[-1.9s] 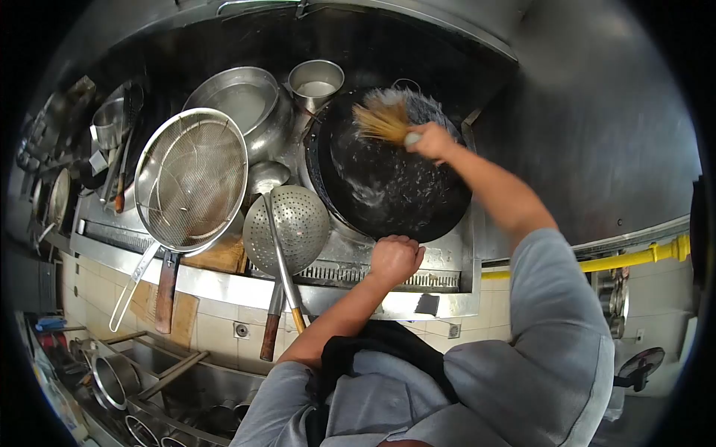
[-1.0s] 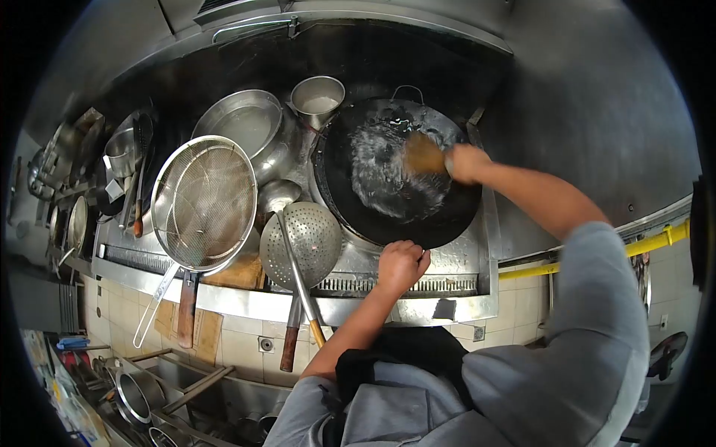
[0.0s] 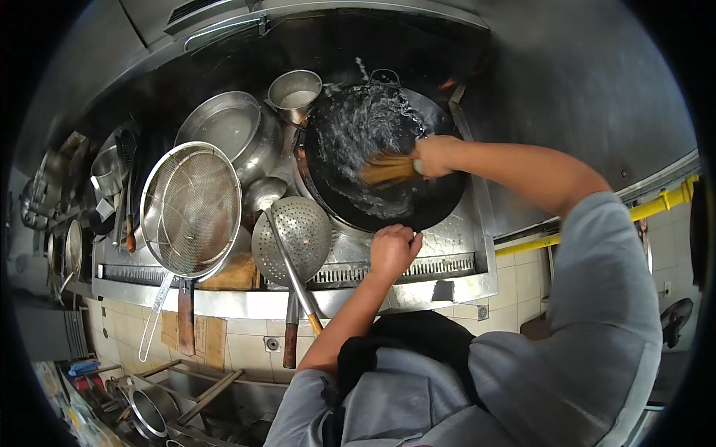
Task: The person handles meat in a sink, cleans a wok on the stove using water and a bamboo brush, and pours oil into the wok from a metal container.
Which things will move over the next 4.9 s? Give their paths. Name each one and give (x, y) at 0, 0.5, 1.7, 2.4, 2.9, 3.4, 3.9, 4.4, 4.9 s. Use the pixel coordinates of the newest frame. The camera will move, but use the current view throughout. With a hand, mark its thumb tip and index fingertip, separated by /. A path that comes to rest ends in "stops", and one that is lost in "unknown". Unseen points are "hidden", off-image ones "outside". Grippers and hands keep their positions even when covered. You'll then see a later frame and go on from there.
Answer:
black wok: (386, 159) (389, 158) (496, 228) (525, 205) (490, 215) (476, 191) (543, 212) (543, 212) hidden
bamboo wok brush: (396, 169) (416, 136) (483, 155) (479, 168) (471, 239) (471, 239) (471, 239) hidden hidden
slab of pork in a clear bag: hidden hidden hidden hidden hidden hidden (534, 174) (534, 174) (519, 169)
left hand: (419, 236)/(408, 243) (418, 234)/(408, 242) (423, 302)/(416, 310) (423, 297)/(415, 298) (396, 287)/(388, 299) (418, 241)/(406, 251) (476, 263)/(473, 267) (587, 229)/(584, 215) (519, 158)/(505, 149)
right hand: (427, 170)/(416, 159) (438, 153)/(429, 137) (518, 185)/(516, 165) (502, 214)/(508, 197) (445, 326)/(438, 320) (426, 322)/(427, 305) (506, 349)/(506, 352) (549, 302)/(552, 296) (587, 289)/(588, 289)

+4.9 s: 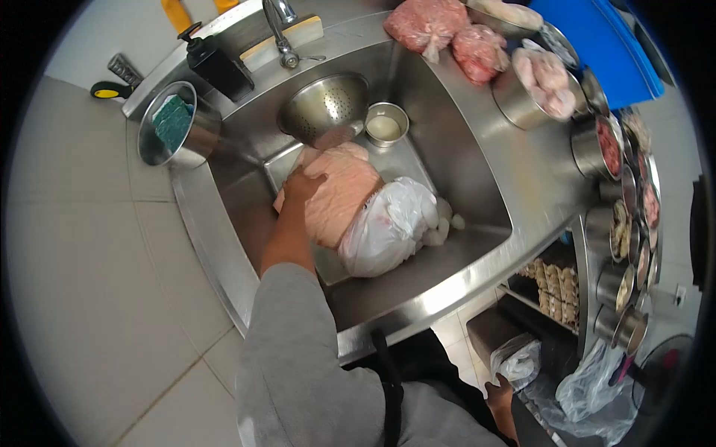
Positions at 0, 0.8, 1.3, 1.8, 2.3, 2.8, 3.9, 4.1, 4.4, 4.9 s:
slab of pork in a clear bag: (333, 192) (326, 215) (321, 218) (329, 241) (326, 243) (316, 236) stops
steel colander bowl: (324, 108) (324, 108) (324, 108) (324, 150) (311, 161) (311, 161) (311, 161) (324, 158) (329, 154) (329, 154)
left hand: (325, 176)/(300, 168) (334, 221)/(325, 223) (330, 206)/(339, 218) (283, 271)/(306, 261) (287, 264)/(304, 265) (287, 267)/(276, 262) (310, 246)/(296, 221) (313, 285)/(296, 259) (336, 337)/(314, 317) (425, 412)/(402, 401)
right hand: (486, 382)/(497, 371) (361, 209)/(347, 193) (335, 209)/(330, 198) (354, 182)/(352, 178) (339, 273)/(332, 268) (349, 241)/(340, 220) (391, 94)/(387, 81) (362, 141)/(351, 121) (389, 216)/(381, 196) (403, 290)/(387, 275)

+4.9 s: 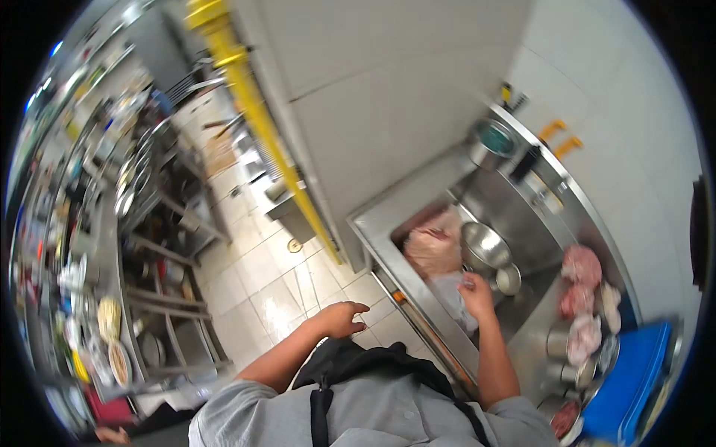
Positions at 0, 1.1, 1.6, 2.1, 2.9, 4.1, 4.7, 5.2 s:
bamboo wok brush: hidden (274, 153) (279, 156) (341, 76) (350, 64) (282, 87) (352, 65) (276, 94)
left hand: (364, 325)/(367, 306) (179, 244)/(180, 241) (206, 152)/(213, 148) (253, 99)/(258, 92) (256, 105)/(260, 103) (263, 112)/(265, 113) stops
right hand: (458, 285)/(463, 274) (240, 188)/(248, 172) (263, 184)/(285, 178) (331, 95)/(346, 89) (336, 84)/(350, 82) (280, 99)/(293, 94) (336, 81)/(350, 78) (277, 102)/(292, 98)

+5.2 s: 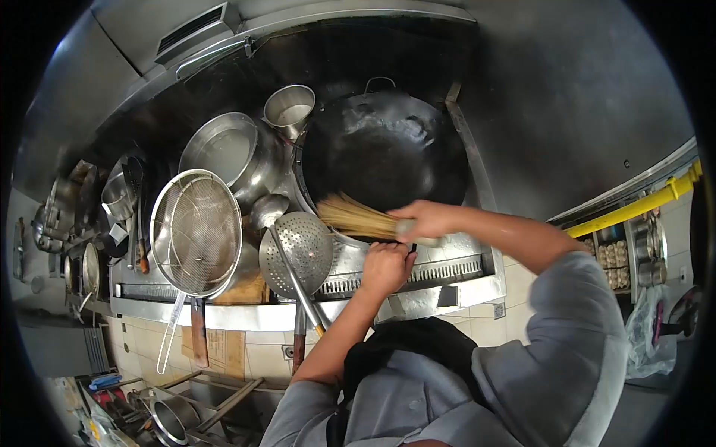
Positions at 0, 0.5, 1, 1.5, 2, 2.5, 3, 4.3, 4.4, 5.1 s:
bamboo wok brush: (367, 221) (469, 39) (454, 129) (445, 126) (476, 245) (466, 252) stops
steel oil container: (319, 433) (319, 433) (319, 433) (319, 433) (319, 433) hidden hidden (312, 417) (314, 413) (405, 428)
left hand: (415, 254)/(404, 257) (422, 256)/(409, 261) (419, 251)/(408, 257) (422, 251)/(411, 255) (420, 394)/(412, 393) (403, 437)/(402, 435) (427, 445)/(431, 443) (400, 417)/(399, 416) (399, 415)/(398, 414) (389, 422)/(383, 426)
right hand: (403, 226)/(392, 201) (478, 73)/(491, 52) (472, 156)/(471, 138) (464, 154)/(463, 130) (484, 279)/(491, 250) (428, 367)/(430, 362) (321, 416)/(323, 408) (328, 387)/(330, 384) (331, 384)/(333, 381) (429, 380)/(434, 382)

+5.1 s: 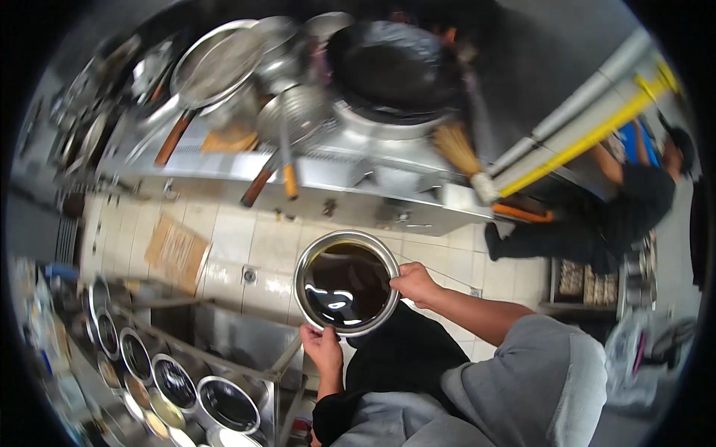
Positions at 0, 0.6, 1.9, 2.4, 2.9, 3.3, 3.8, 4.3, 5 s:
steel oil container: (347, 284) hidden (407, 12) (410, 11) (412, 10) (438, 27) (438, 32) (416, 29) (407, 13)
left hand: (328, 325)/(319, 328) (449, 147)/(434, 149) (408, 84)/(399, 87) (411, 109)/(400, 115) stops
right hand: (390, 282)/(396, 286) (542, 149)/(537, 146) (499, 69)/(501, 68) (497, 56)/(500, 57) (493, 52)/(495, 54) (509, 72)/(512, 75) (509, 79)/(515, 85) (505, 74)/(508, 78) (495, 61)/(499, 64)

